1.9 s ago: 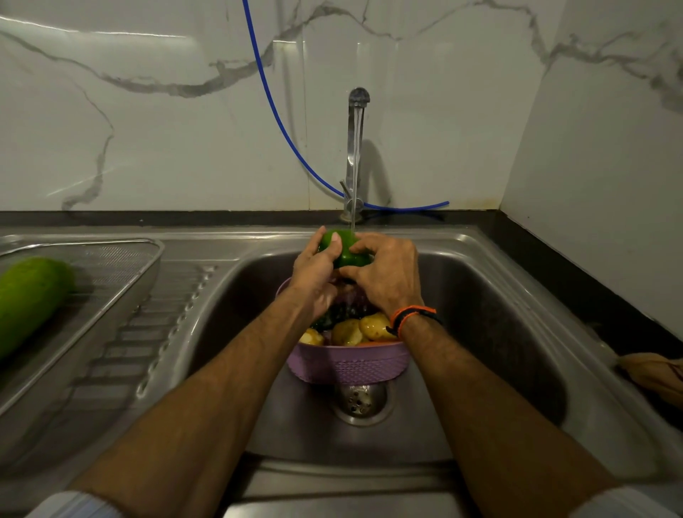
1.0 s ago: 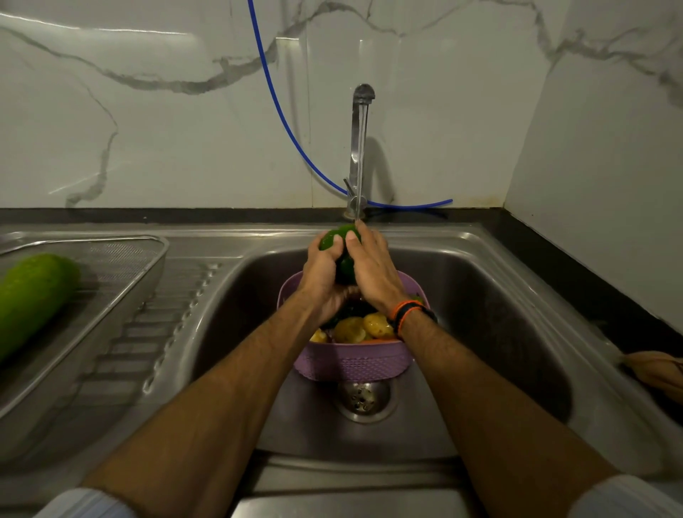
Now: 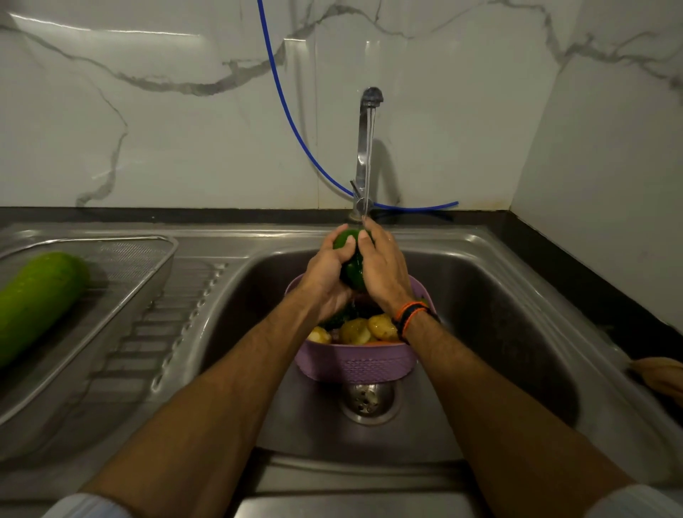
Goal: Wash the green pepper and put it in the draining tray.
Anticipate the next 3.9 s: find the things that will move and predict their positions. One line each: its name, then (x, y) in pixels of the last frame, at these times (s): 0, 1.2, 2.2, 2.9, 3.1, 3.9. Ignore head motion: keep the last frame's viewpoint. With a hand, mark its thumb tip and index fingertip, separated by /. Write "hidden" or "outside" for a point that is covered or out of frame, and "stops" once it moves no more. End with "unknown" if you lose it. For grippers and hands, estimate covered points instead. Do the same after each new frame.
left hand: (353, 245)/(350, 226) (358, 278)/(346, 235) (345, 263)/(336, 223) (353, 266)/(340, 223) stops
right hand: (364, 231)/(365, 213) (336, 261)/(347, 234) (333, 263)/(348, 227) (334, 260)/(354, 238) (333, 264)/(346, 234) (337, 262)/(355, 234)

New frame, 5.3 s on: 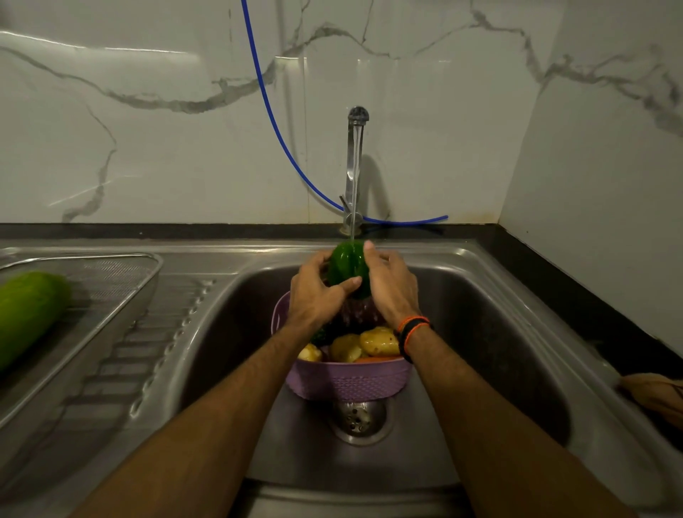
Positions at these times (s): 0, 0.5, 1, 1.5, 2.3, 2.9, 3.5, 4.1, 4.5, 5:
green bell pepper: (349, 266) (345, 283) (346, 283) (334, 266) (342, 269) (349, 271) (350, 269) (348, 272) (347, 273) (337, 275)
left hand: (359, 280)/(339, 252) (358, 299)/(341, 263) (345, 299)/(344, 265) (345, 277)/(330, 250) (354, 279)/(341, 253) (361, 285)/(348, 257) (322, 261)/(340, 266) (338, 275)/(331, 259) (360, 276)/(332, 253) (346, 282)/(336, 259)
right hand: (370, 243)/(374, 249) (349, 262)/(350, 252) (348, 288)/(349, 259) (341, 290)/(340, 237) (348, 283)/(347, 232) (341, 305)/(353, 243) (336, 277)/(362, 252) (357, 257)/(353, 254) (372, 243)/(349, 278) (353, 245)/(346, 245)

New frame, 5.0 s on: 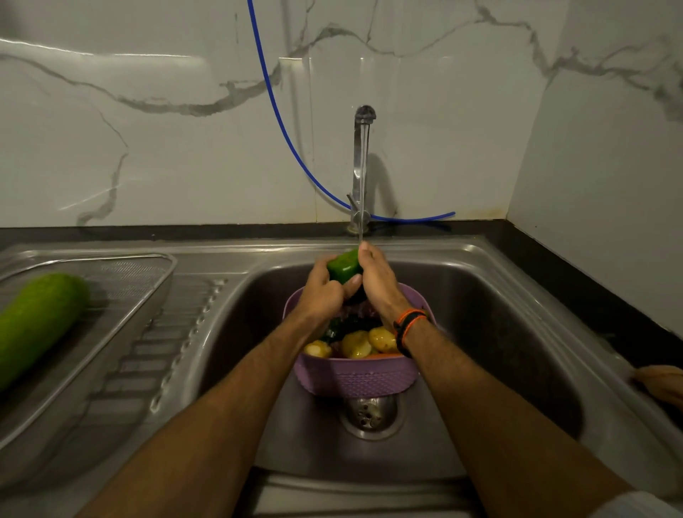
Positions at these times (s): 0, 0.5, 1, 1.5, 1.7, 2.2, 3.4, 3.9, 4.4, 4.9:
left hand: (355, 279)/(345, 256) (345, 262)/(347, 259) (340, 256)/(359, 257) (338, 255)/(362, 253) (343, 254)/(366, 252) (339, 253)/(360, 264) (341, 252)/(354, 260) (342, 246)/(358, 258) (344, 252)/(350, 253) (340, 254)/(351, 257)
right hand: (361, 242)/(355, 242) (359, 251)/(359, 237) (345, 255)/(352, 234) (348, 257)/(349, 239) (348, 253)/(349, 237) (342, 250)/(357, 247) (338, 283)/(346, 241) (338, 282)/(350, 247) (346, 289)/(357, 237) (343, 295)/(352, 238)

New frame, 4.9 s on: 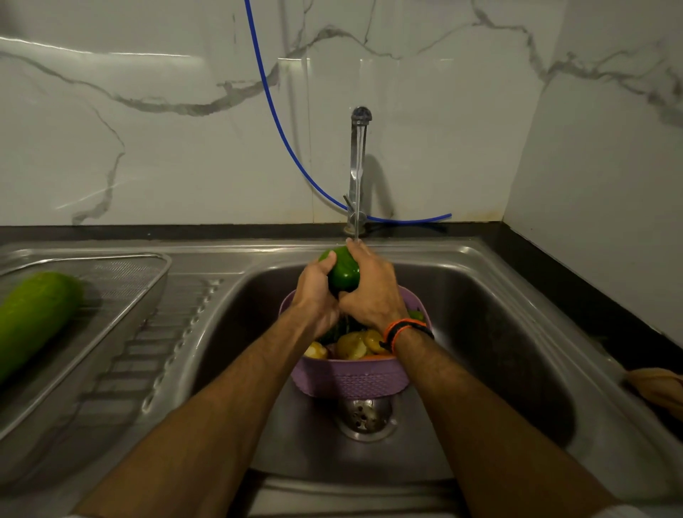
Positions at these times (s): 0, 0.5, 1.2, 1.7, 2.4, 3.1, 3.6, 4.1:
left hand: (335, 256)/(347, 258) (331, 253)/(340, 259) (341, 256)/(341, 258) (339, 259)/(337, 259) (334, 263)/(341, 267) (352, 264)/(334, 254) (346, 258)/(331, 253) (352, 260)/(338, 253)
right hand: (338, 296)/(348, 239) (339, 287)/(347, 243) (346, 282)/(350, 247) (340, 283)/(347, 245) (338, 293)/(351, 251) (337, 300)/(350, 245) (334, 291)/(344, 244) (336, 298)/(352, 240)

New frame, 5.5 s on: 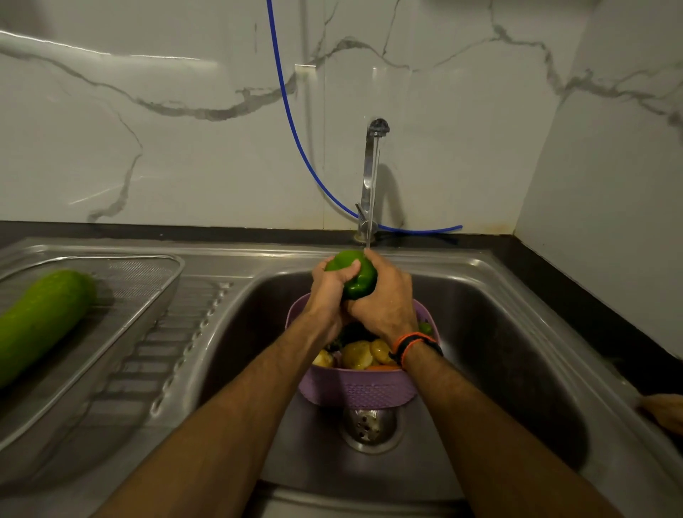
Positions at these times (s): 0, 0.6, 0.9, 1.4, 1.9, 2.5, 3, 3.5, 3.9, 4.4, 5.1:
left hand: (360, 266)/(344, 260) (330, 258)/(350, 261) (356, 265)/(356, 258) (364, 269)/(344, 252) (367, 268)/(354, 249) (367, 268)/(350, 258) (361, 264)/(348, 257) (359, 260)/(346, 260) (354, 257)/(341, 262) (350, 262)/(355, 265) (359, 263)/(350, 258)
right hand: (348, 301)/(362, 252) (341, 287)/(376, 253) (341, 288)/(373, 251) (344, 301)/(359, 252) (343, 303)/(364, 245) (347, 313)/(357, 250) (345, 302)/(353, 252) (358, 297)/(355, 252) (358, 291)/(351, 249) (337, 299)/(364, 249) (341, 301)/(355, 244)

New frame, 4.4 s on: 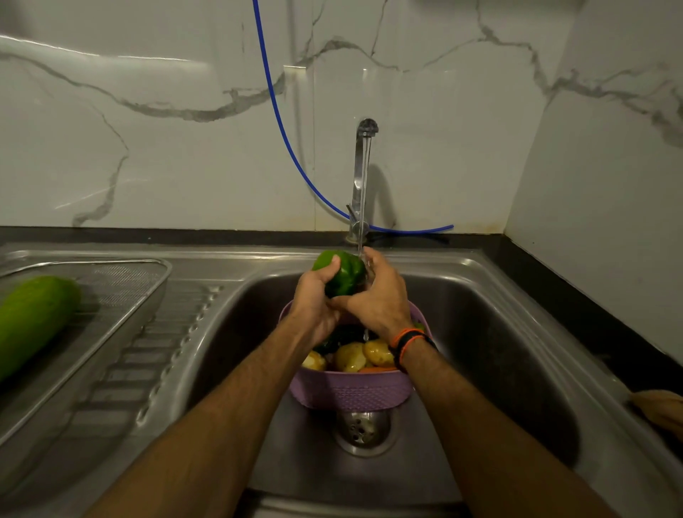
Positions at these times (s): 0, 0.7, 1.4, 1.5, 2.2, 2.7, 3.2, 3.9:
green bell pepper: (339, 272) (338, 274) (339, 274) (341, 277) (336, 274) (339, 273) (336, 270) (356, 278)
left hand: (341, 263)/(347, 266) (350, 264)/(342, 259) (353, 261)/(341, 261) (355, 263)/(342, 262) (347, 250)/(337, 258) (348, 259)/(335, 262) (348, 268)/(336, 263) (371, 299)/(331, 249)
right hand: (328, 301)/(355, 250) (333, 303)/(346, 245) (333, 301)/(344, 251) (332, 304)/(348, 246) (341, 292)/(345, 249) (344, 289)/(345, 253) (336, 288)/(353, 246) (353, 312)/(373, 245)

